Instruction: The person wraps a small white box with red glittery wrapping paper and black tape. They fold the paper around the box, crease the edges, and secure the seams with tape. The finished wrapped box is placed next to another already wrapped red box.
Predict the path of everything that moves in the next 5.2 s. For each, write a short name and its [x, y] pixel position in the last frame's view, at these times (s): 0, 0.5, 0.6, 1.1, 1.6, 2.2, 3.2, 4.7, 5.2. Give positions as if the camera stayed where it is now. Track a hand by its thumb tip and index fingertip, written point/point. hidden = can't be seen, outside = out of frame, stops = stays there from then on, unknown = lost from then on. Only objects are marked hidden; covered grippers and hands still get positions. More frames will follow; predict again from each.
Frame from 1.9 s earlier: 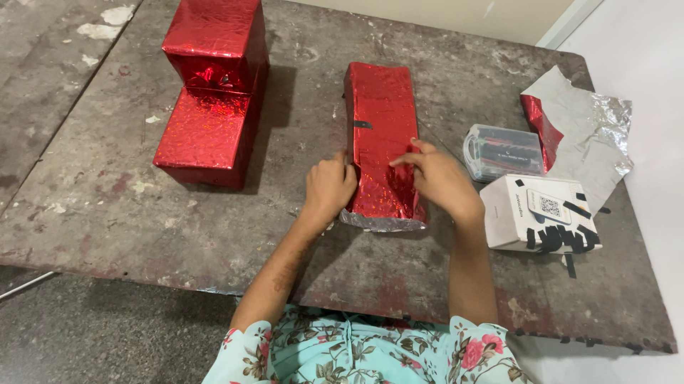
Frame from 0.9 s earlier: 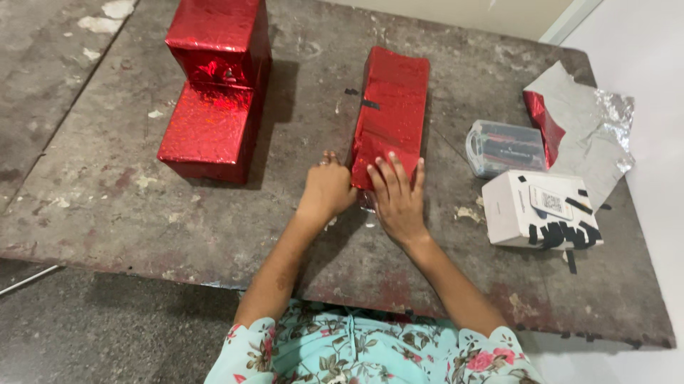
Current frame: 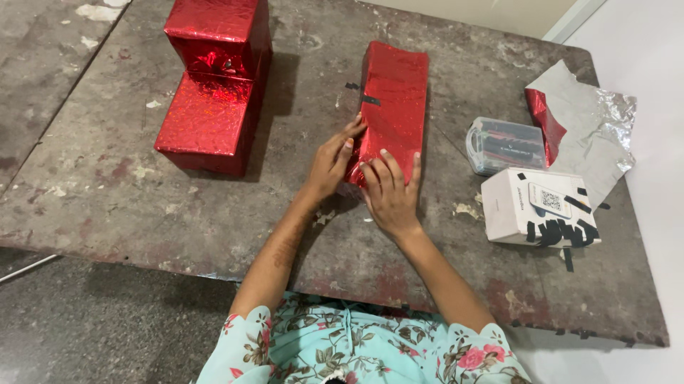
left hand: [350, 140]/[361, 122] [352, 141]/[360, 121] [352, 141]/[360, 121] [362, 147]/[369, 133] [362, 149]/[359, 121] [391, 188]/[387, 133] [381, 188]/[398, 165] [377, 188]/[378, 170] [378, 186]/[377, 165]
right hand: [360, 185]/[364, 165] [366, 184]/[368, 179] [365, 185]/[368, 180] [363, 194]/[364, 185] [417, 161]/[421, 148] [433, 152]/[447, 135] [405, 197]/[410, 178] [385, 191]/[393, 170] [383, 192]/[392, 168]

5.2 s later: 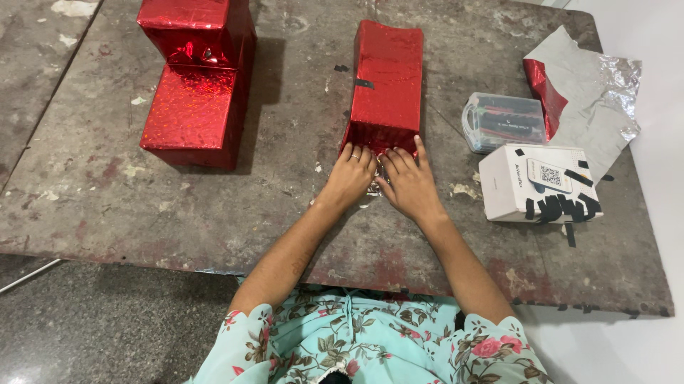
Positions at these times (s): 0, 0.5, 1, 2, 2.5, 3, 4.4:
left hand: [371, 172]/[370, 151] [361, 142]/[334, 124] [350, 151]/[339, 139] [342, 172]/[338, 173] [358, 151]/[339, 152] [346, 159]/[337, 164] [382, 172]/[395, 152]
right hand: [377, 179]/[385, 154] [373, 178]/[384, 153] [372, 157]/[361, 143] [366, 166]/[357, 148] [364, 168]/[358, 149] [364, 163]/[357, 147] [405, 153]/[421, 165]

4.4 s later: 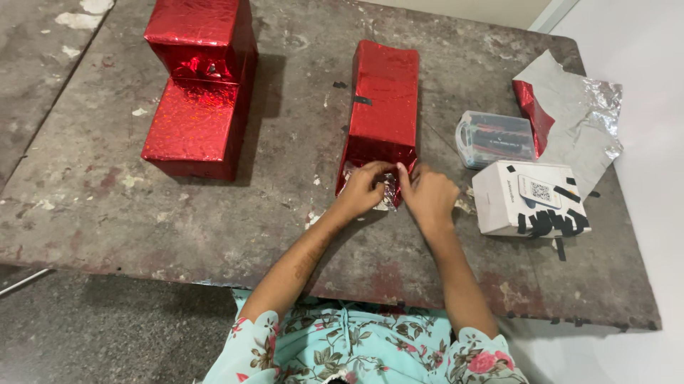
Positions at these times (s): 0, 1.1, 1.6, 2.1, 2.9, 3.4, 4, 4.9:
left hand: [380, 184]/[392, 164] [384, 177]/[398, 153] [377, 181]/[394, 157] [378, 181]/[393, 162] [383, 182]/[394, 157] [396, 185]/[393, 161] [394, 184]/[393, 160] [389, 183]/[393, 163]
right hand: [402, 165]/[417, 176] [413, 159]/[419, 165] [407, 162]/[420, 159] [398, 179]/[410, 187] [405, 173]/[414, 184] [413, 165]/[419, 175] [403, 172]/[417, 179] [403, 184]/[417, 186]

